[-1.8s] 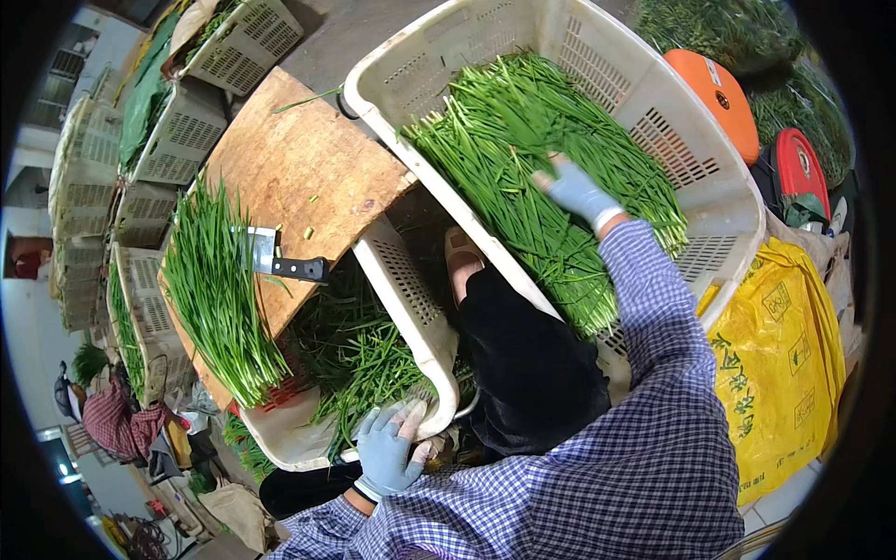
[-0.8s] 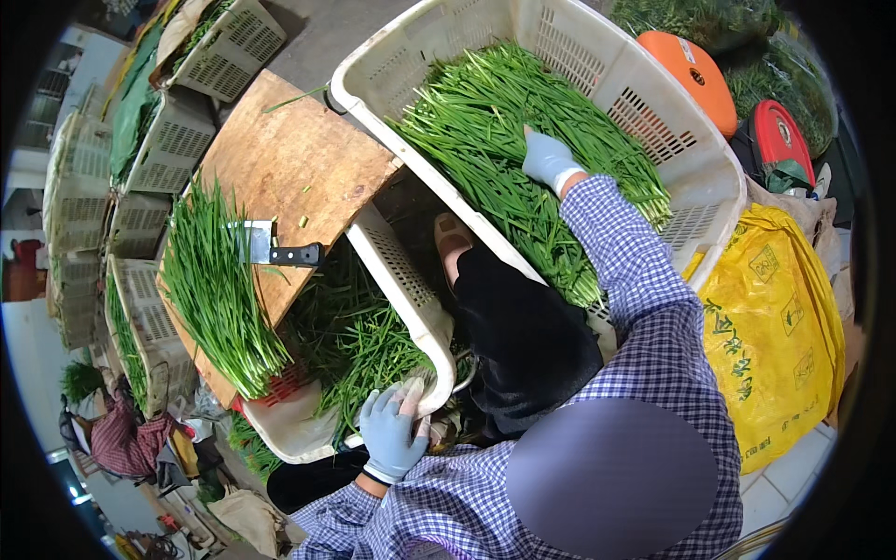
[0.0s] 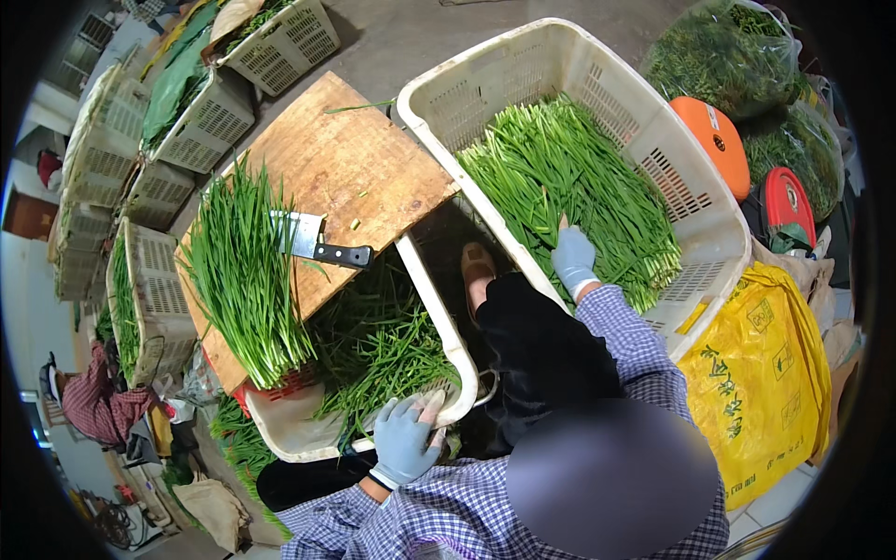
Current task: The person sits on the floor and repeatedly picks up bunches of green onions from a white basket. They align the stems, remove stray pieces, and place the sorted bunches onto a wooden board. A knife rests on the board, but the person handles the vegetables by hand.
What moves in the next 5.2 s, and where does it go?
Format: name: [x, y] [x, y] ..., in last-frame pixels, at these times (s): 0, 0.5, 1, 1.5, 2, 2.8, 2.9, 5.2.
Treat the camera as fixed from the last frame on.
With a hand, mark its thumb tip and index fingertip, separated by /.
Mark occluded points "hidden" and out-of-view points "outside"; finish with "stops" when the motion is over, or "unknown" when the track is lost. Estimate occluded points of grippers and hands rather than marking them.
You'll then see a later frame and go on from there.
bunch of green onions: hidden hidden [526, 159] [572, 176] [584, 181] [603, 161] [609, 156] [288, 70]
left hand: [443, 431]/[440, 393] [444, 438]/[440, 399] [448, 442]/[444, 400] [488, 264]/[512, 221] [527, 160]/[519, 104] [547, 189]/[558, 175] [545, 191]/[557, 175] [318, 138]/[327, 108]
right hand: [558, 250]/[567, 214] [552, 119]/[566, 108] [503, 132]/[523, 105] [534, 142]/[553, 121] [574, 140]/[577, 129] [599, 133]/[603, 122] [615, 116]/[617, 107] [271, 139]/[253, 114]

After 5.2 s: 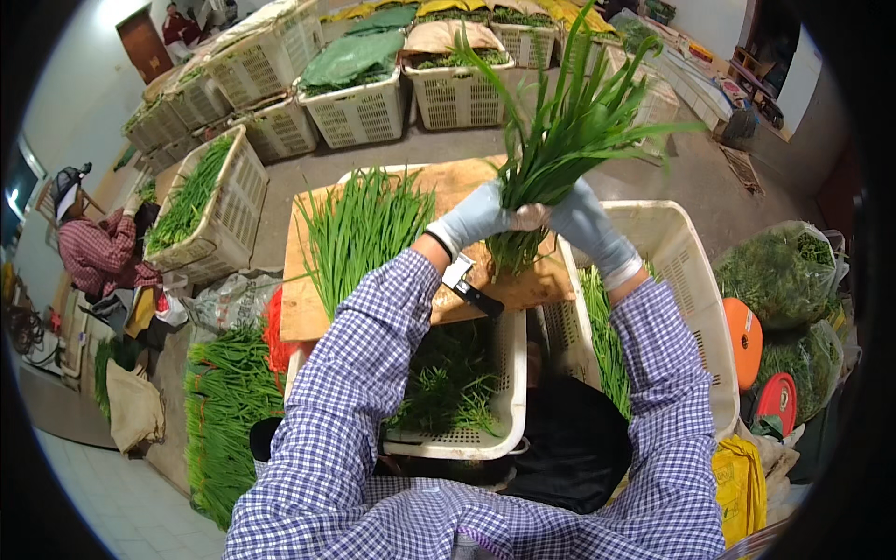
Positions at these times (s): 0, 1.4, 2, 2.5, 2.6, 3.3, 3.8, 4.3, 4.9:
bunch of green onions: [549, 161] [415, 339] [411, 342] [423, 322] [402, 335] [221, 407] [201, 473] [198, 480] [202, 468]
left hand: [533, 214]/[544, 197] [354, 382]/[383, 361] [362, 386]/[394, 363] [315, 387]/[267, 330] [382, 394]/[295, 299] [226, 397]/[210, 340] [243, 486]/[212, 451] [158, 494]/[126, 486] [150, 475]/[118, 469]
right hand: [523, 198]/[518, 172] [414, 272]/[414, 261] [392, 252]/[389, 249] [392, 285]/[370, 263] [362, 298]/[359, 286] [452, 375]/[450, 325] [376, 367]/[392, 342] [467, 368]/[477, 345] [424, 396]/[424, 382]

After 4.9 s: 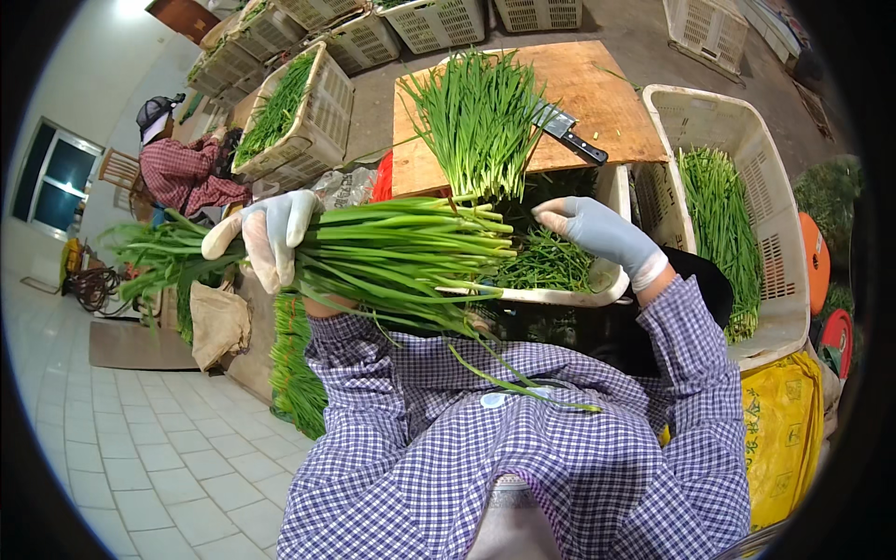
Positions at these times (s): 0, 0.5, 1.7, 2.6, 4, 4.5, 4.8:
bunch of green onions: [319, 252] [320, 230] [338, 231] [328, 194] [328, 203] [308, 216] [322, 220]
left hand: [249, 271]/[210, 261] [334, 261]/[331, 237] [275, 219]/[251, 227] [291, 184]/[274, 146] [296, 181]/[286, 150] [291, 212]/[271, 176] [261, 228]/[251, 221]
right hand: [540, 220]/[537, 216] [505, 202]/[487, 197] [489, 214]/[492, 177] [517, 227]/[506, 221] [480, 236]/[479, 253] [498, 194]/[506, 197] [539, 210]/[534, 181]

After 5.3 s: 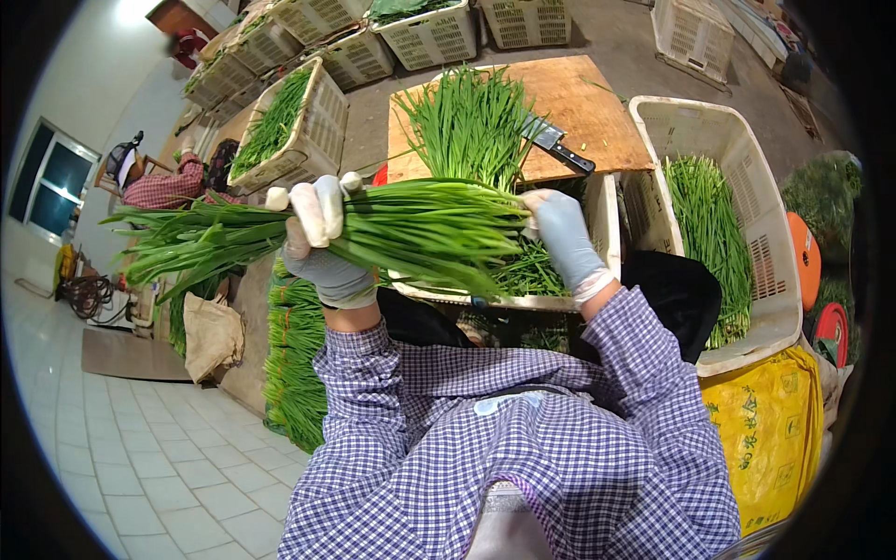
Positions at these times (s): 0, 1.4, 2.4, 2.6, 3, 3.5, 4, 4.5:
bunch of green onions: [336, 227] [352, 233] [330, 208] [333, 204] [325, 206] [316, 202] [326, 208] [324, 217]
left hand: [295, 224]/[271, 207] [296, 220]/[282, 193] [266, 199]/[260, 176] [266, 198]/[264, 180] [265, 195]/[257, 170] [252, 205]/[244, 178] [266, 216]/[253, 185] [259, 227]/[237, 211]
right hand: [528, 203]/[522, 201] [502, 220]/[505, 222] [500, 270]/[489, 225] [494, 246]/[484, 256] [488, 239]/[507, 212] [550, 221]/[554, 218] [495, 218]/[498, 217] [486, 190]/[492, 177]

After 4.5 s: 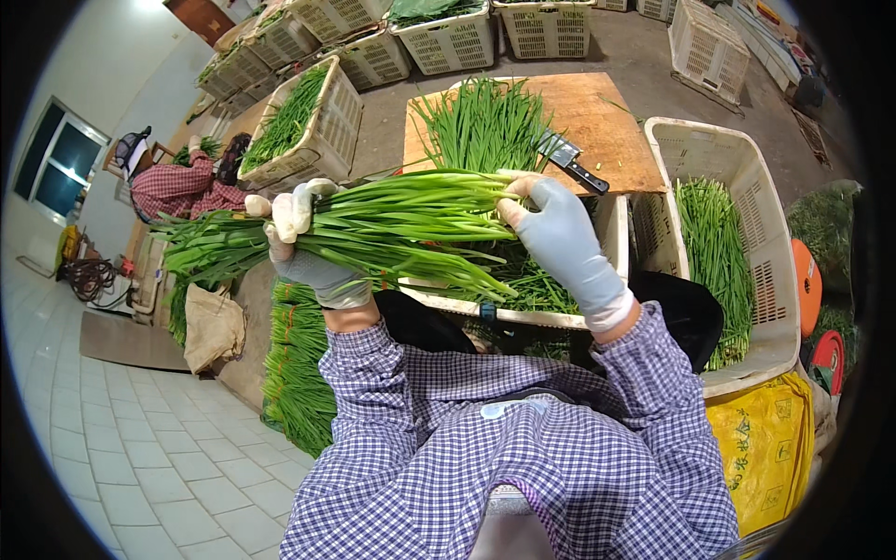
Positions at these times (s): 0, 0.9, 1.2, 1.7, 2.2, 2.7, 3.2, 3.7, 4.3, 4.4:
bunch of green onions: [343, 224] [346, 237] [340, 239] [378, 184] [439, 218] [474, 139] [477, 148] stops
left hand: [276, 230]/[256, 212] [277, 239]/[280, 256] [281, 225]/[276, 223] [367, 142]/[362, 130] [477, 209]/[477, 195] [474, 96]/[452, 89] [446, 166]/[425, 156] [483, 159]/[495, 135] [476, 174]/[504, 148] [475, 174]/[504, 148]
right hand: [504, 207]/[510, 195] [517, 215]/[507, 203] [583, 201]/[582, 219] [569, 257]/[567, 246] [479, 290]/[492, 226] [467, 135]/[484, 120] [543, 147]/[547, 141] [490, 169]/[489, 161] [495, 192]/[497, 189] [495, 191]/[497, 189]

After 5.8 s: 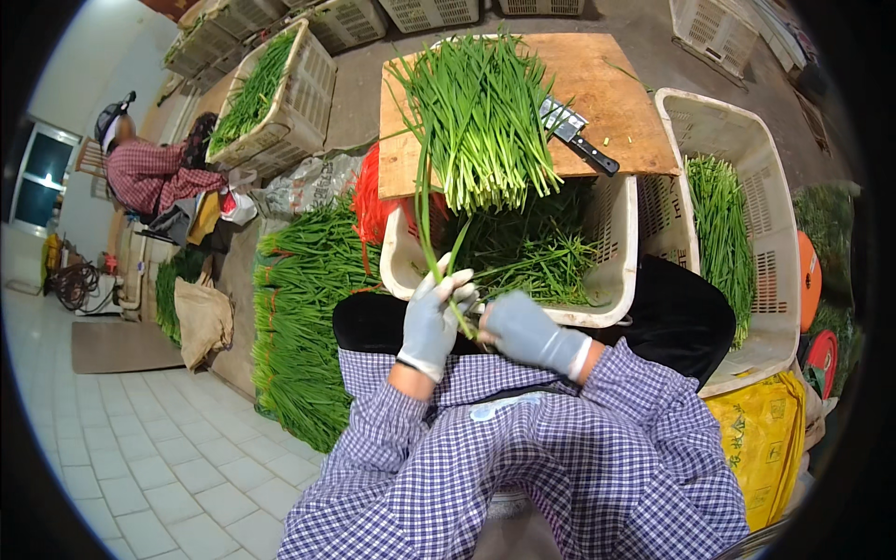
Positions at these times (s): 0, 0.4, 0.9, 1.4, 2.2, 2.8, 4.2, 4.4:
single green onion stalk: [431, 252] [231, 210] hidden hidden hidden hidden hidden hidden
bunch of green onions: hidden hidden hidden hidden [665, 195] [719, 219] [799, 98] [638, 182]
left hand: [447, 280]/[449, 257] [294, 213]/[282, 177] [468, 135]/[450, 118] [509, 174]/[523, 133] [574, 351]/[593, 321] [702, 207]/[702, 179] [676, 233]/[673, 204] [549, 211]/[614, 235]
right hand: [482, 346]/[493, 338] [524, 326]/[523, 323] [534, 173]/[541, 180] [634, 182]/[619, 174] [648, 183]/[668, 167] [717, 205]/[732, 172] [830, 156]/[819, 94] [599, 286]/[577, 279]

